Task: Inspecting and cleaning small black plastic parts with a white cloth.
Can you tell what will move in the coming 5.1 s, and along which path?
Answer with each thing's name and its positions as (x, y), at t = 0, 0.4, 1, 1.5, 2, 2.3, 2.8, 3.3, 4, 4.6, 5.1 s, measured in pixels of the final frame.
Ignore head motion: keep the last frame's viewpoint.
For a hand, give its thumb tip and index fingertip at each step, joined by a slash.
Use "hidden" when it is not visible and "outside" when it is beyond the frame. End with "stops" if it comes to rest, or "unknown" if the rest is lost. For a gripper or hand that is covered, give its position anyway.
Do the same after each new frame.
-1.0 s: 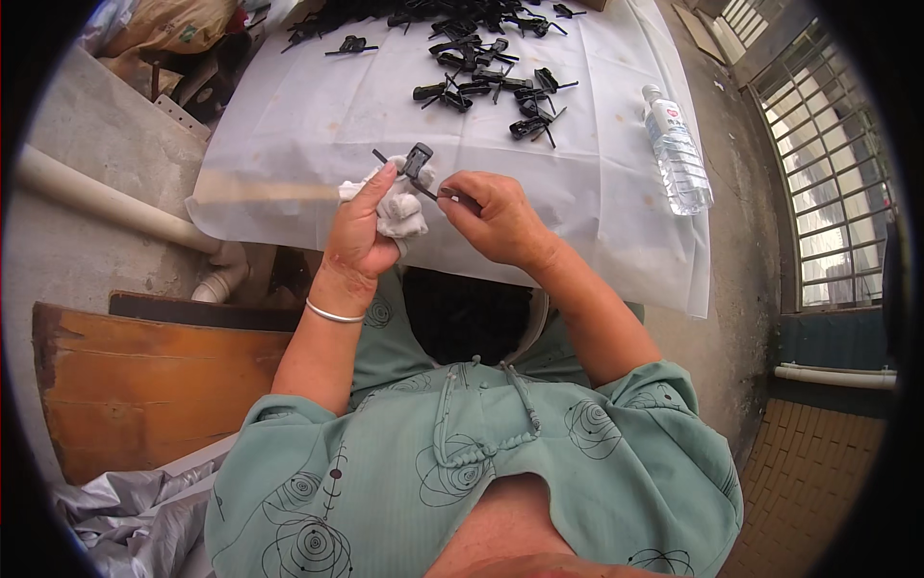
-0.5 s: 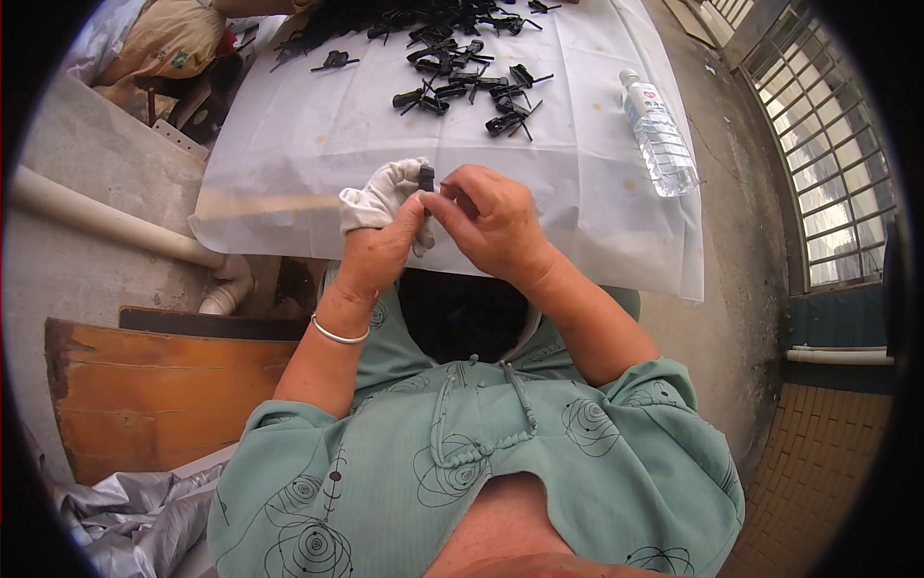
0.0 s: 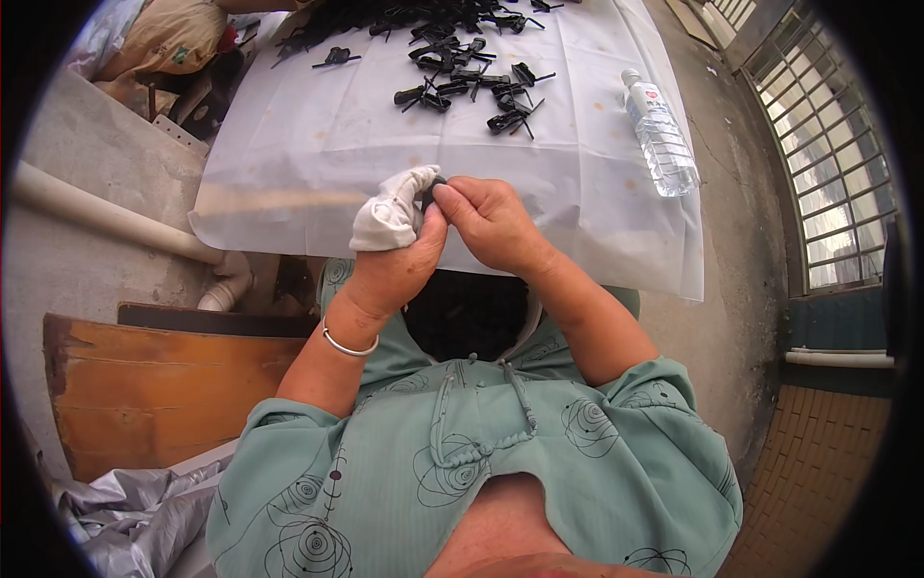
white cloth: (390, 214) (376, 200) (400, 208) (396, 214) (421, 249) (442, 265) (401, 198) (397, 213) (407, 213) (405, 205) (412, 212)
small black plastic part: (507, 120) (507, 120) (507, 120) (507, 120) (485, 275) (474, 242) (454, 181) (448, 189) (444, 192) (441, 202) (444, 201)
left hand: (438, 206)/(434, 175) (421, 192)/(422, 168) (438, 210)/(449, 183) (445, 228)/(447, 201) (458, 272)/(488, 256) (481, 293)/(499, 278) (446, 186)/(451, 168) (450, 208)/(449, 176) (448, 204)/(447, 174) (442, 206)/(449, 180) (444, 210)/(454, 185)
right hand: (436, 193)/(443, 212) (459, 213)/(461, 218) (446, 206)/(454, 218) (522, 132)/(534, 137) (493, 236)/(492, 234) (487, 257)/(483, 254) (447, 225)/(456, 214) (454, 193)/(468, 208) (452, 188)/(456, 213) (467, 209)/(469, 199) (450, 209)/(457, 226)

